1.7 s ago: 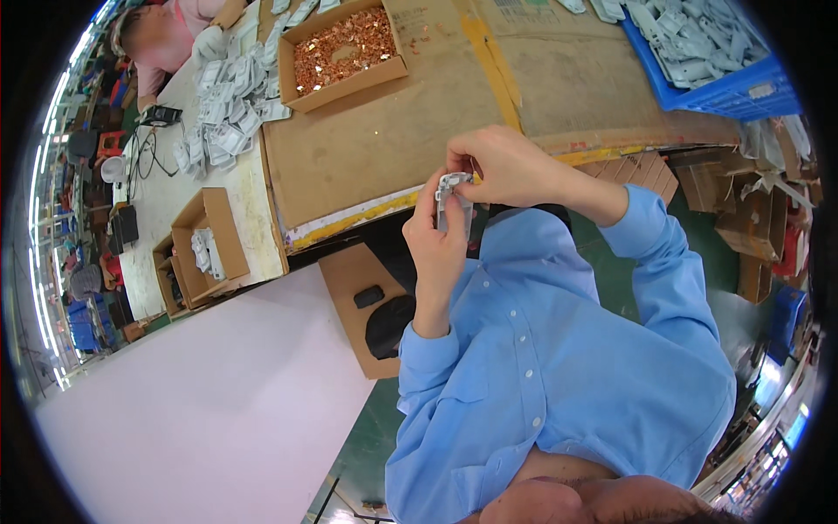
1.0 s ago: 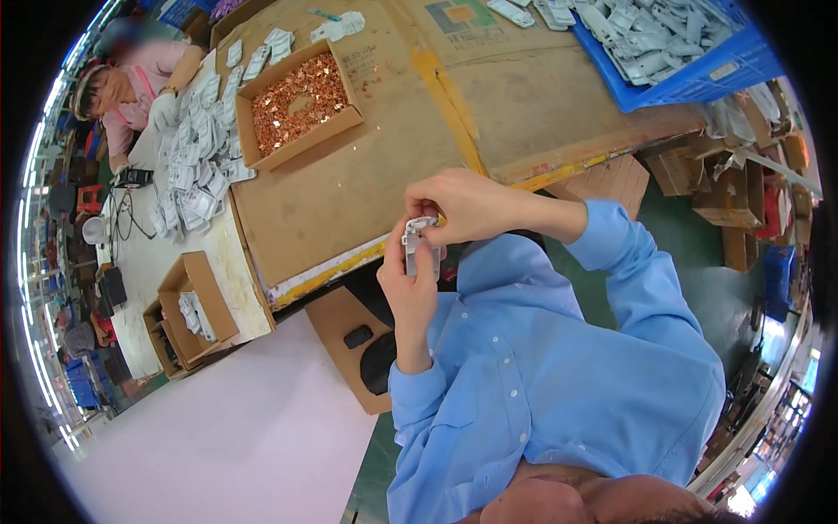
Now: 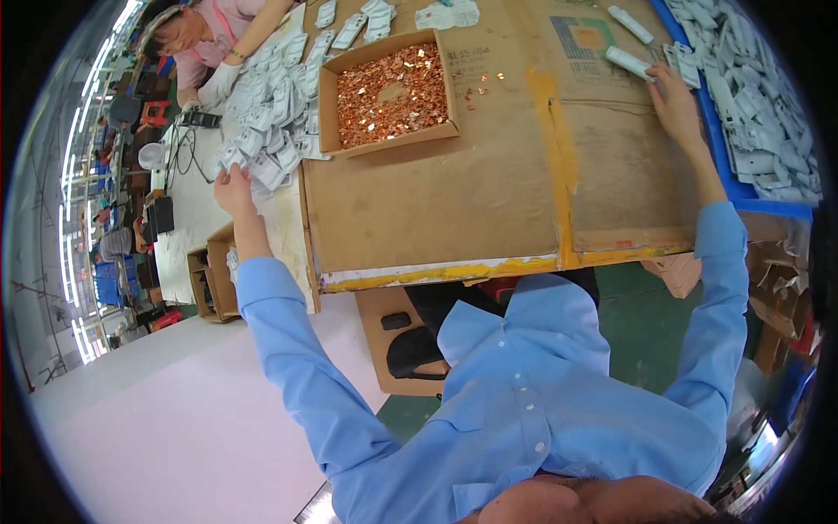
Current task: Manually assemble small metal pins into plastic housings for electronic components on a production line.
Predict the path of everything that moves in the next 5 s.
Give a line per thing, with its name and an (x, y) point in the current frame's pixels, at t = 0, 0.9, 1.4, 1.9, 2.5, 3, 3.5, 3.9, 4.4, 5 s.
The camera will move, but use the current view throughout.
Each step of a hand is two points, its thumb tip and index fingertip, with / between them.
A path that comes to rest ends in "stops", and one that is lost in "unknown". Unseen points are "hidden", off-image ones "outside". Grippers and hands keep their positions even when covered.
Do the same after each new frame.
white plastic housing: (630, 62) (398, 271) (394, 290) (406, 291) (446, 274) (490, 284) (497, 293) (496, 299) (502, 306) (500, 306)
left hand: (231, 167)/(222, 172) (405, 277)/(399, 250) (405, 299)/(394, 272) (419, 298)/(410, 273) (459, 281)/(450, 253) (490, 286)/(487, 256) (494, 301)/(485, 262) (497, 313)/(485, 266) (501, 326)/(495, 273) (495, 290)/(499, 278)
right hand: (649, 80)/(647, 70) (428, 132)/(419, 123) (418, 75)/(417, 74) (417, 78)/(415, 73) (501, 238)/(505, 234) (515, 285)/(515, 276) (503, 295)/(501, 287) (503, 290)/(508, 284) (508, 292)/(522, 276) (513, 294)/(524, 279)

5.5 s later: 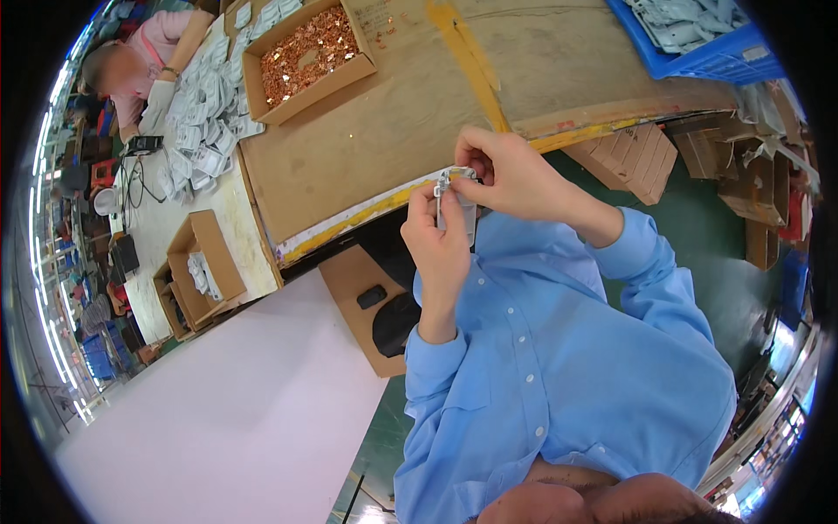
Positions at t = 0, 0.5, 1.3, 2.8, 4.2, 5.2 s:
white plastic housing: hidden hidden hidden (582, 0) (367, 224) (367, 214)
left hand: (449, 189)/(450, 187) (449, 194)/(447, 187) (441, 207)/(438, 200) (257, 141)/(238, 135) (347, 222)/(357, 206) (352, 216)/(355, 195)
right hand: (462, 183)/(473, 168) (460, 190)/(471, 173) (452, 189)/(453, 168) (593, 25)/(578, 10) (317, 40)/(317, 38) (327, 37)/(317, 34)

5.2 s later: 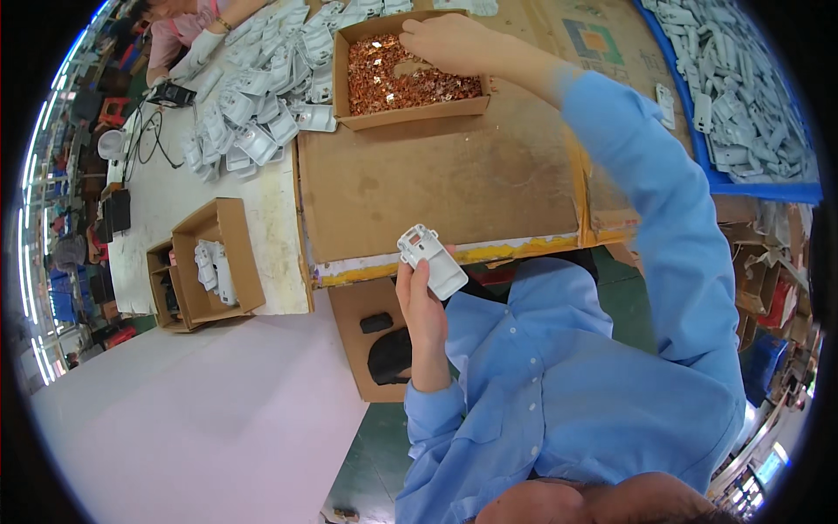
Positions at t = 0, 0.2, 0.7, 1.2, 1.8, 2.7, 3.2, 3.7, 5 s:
white plastic housing: (432, 261) (451, 243) (524, 257) (525, 272) (521, 269) (431, 230) (203, 128) hidden hidden
white plastic housing: (665, 106) (665, 106) (665, 106) (665, 106) (665, 106) (665, 106) (653, 92) (602, 107) (450, 286)
left hand: (419, 259)/(420, 236) (447, 247)/(446, 217) (521, 253)/(522, 222) (517, 259)/(522, 244) (514, 257)/(518, 240) (427, 236)/(420, 225) (203, 131)/(195, 140) (272, 138)/(265, 135) (427, 280)/(461, 264)
right hand: (429, 53)/(419, 46) (452, 127)/(454, 118) (532, 240)/(534, 228) (534, 256)/(544, 238) (534, 254)/(544, 239) (565, 181)/(564, 158) (644, 113)/(642, 102) (605, 137)/(599, 120) (409, 68)/(411, 65)

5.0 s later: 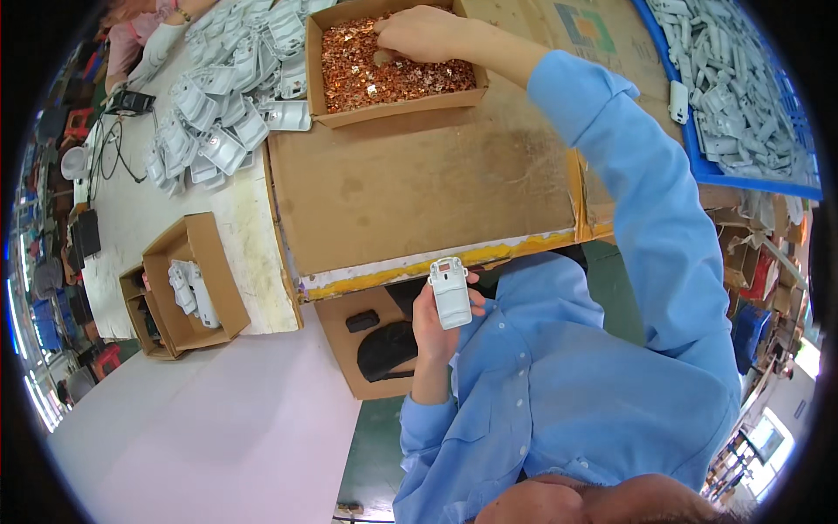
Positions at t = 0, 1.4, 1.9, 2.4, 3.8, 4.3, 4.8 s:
white plastic housing: (450, 291) (593, 359) (573, 314) (567, 277) (468, 252) hidden hidden
heap of white plastic housings: (736, 92) (736, 92) (736, 92) (736, 92) (736, 92) (736, 92) (708, 86)
left hand: (424, 284)/(458, 265) (540, 305)/(553, 270) (536, 277)/(544, 256) (537, 257)/(539, 245) (431, 236)/(422, 232) (144, 209)/(137, 204) (132, 185)/(125, 186)
right hand: (396, 53)/(398, 49) (572, 298)/(586, 277) (553, 272)/(565, 254) (551, 255)/(563, 238) (585, 165)/(583, 141) outside (741, 81)/(758, 87)

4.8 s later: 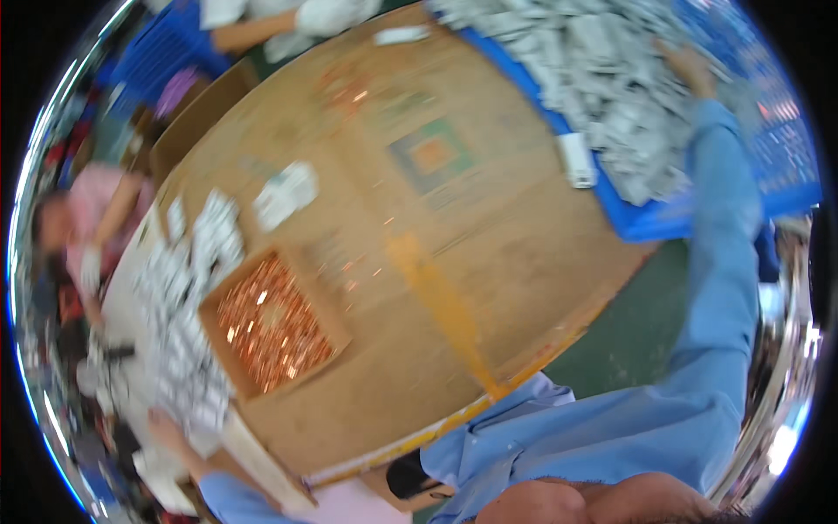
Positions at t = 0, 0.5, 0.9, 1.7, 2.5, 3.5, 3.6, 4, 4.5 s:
heap of white plastic housings: (615, 85) (612, 55) (603, 68) (553, 127) (573, 105) (572, 136) (562, 136) (541, 133) (573, 128)
left hand: (151, 420)/(145, 419) (166, 406)/(156, 389) (439, 342)/(404, 314) (599, 286)/(602, 273) (604, 288)/(579, 218) (610, 269)/(611, 202) (612, 262)/(615, 196) (617, 250)/(631, 196) (596, 282)/(610, 237)
right hand: (649, 52)/(669, 39) (607, 58)/(633, 63) (562, 100)/(593, 88) (656, 100)/(661, 94) (614, 72)/(645, 70) (651, 58)/(676, 72) (653, 59)/(677, 73) (633, 66)/(656, 73) (630, 88)/(649, 91)

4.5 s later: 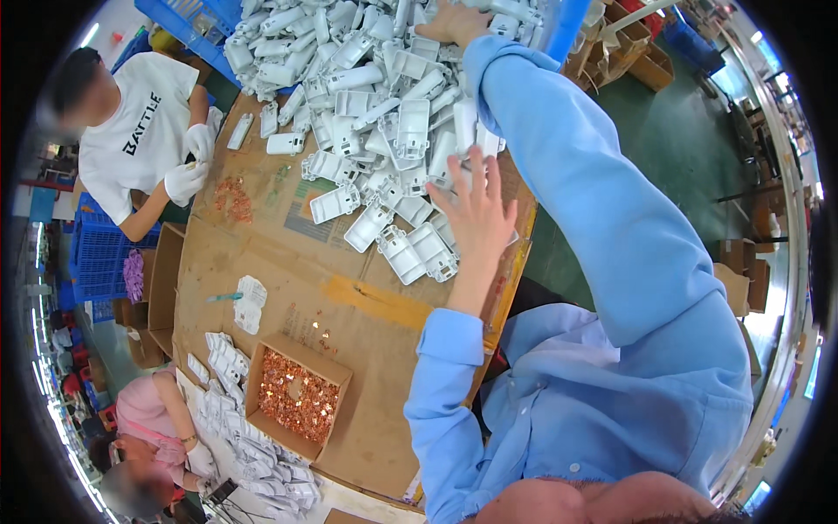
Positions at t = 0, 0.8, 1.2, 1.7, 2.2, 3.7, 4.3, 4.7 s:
heap of white plastic housings: (386, 111) (364, 140) (377, 150) (403, 155) (393, 147) (384, 159) stops
white plastic housing: hidden hidden (496, 224) (471, 252) (446, 321) (467, 452) (469, 450) (480, 457)
left hand: (504, 204)/(481, 163) (499, 215)/(475, 187) (497, 230)/(497, 208) (480, 251)/(467, 244) (434, 330)/(439, 331) (467, 460)/(453, 445) (466, 459)/(450, 443) (478, 467)/(460, 450)
right hand: (414, 31)/(435, 15) (358, 113)/(370, 80) (372, 140)/(368, 112) (491, 182)/(496, 140) (452, 198)/(482, 158) (304, 372)/(301, 374) (306, 373)/(302, 371) (334, 371)/(331, 366)

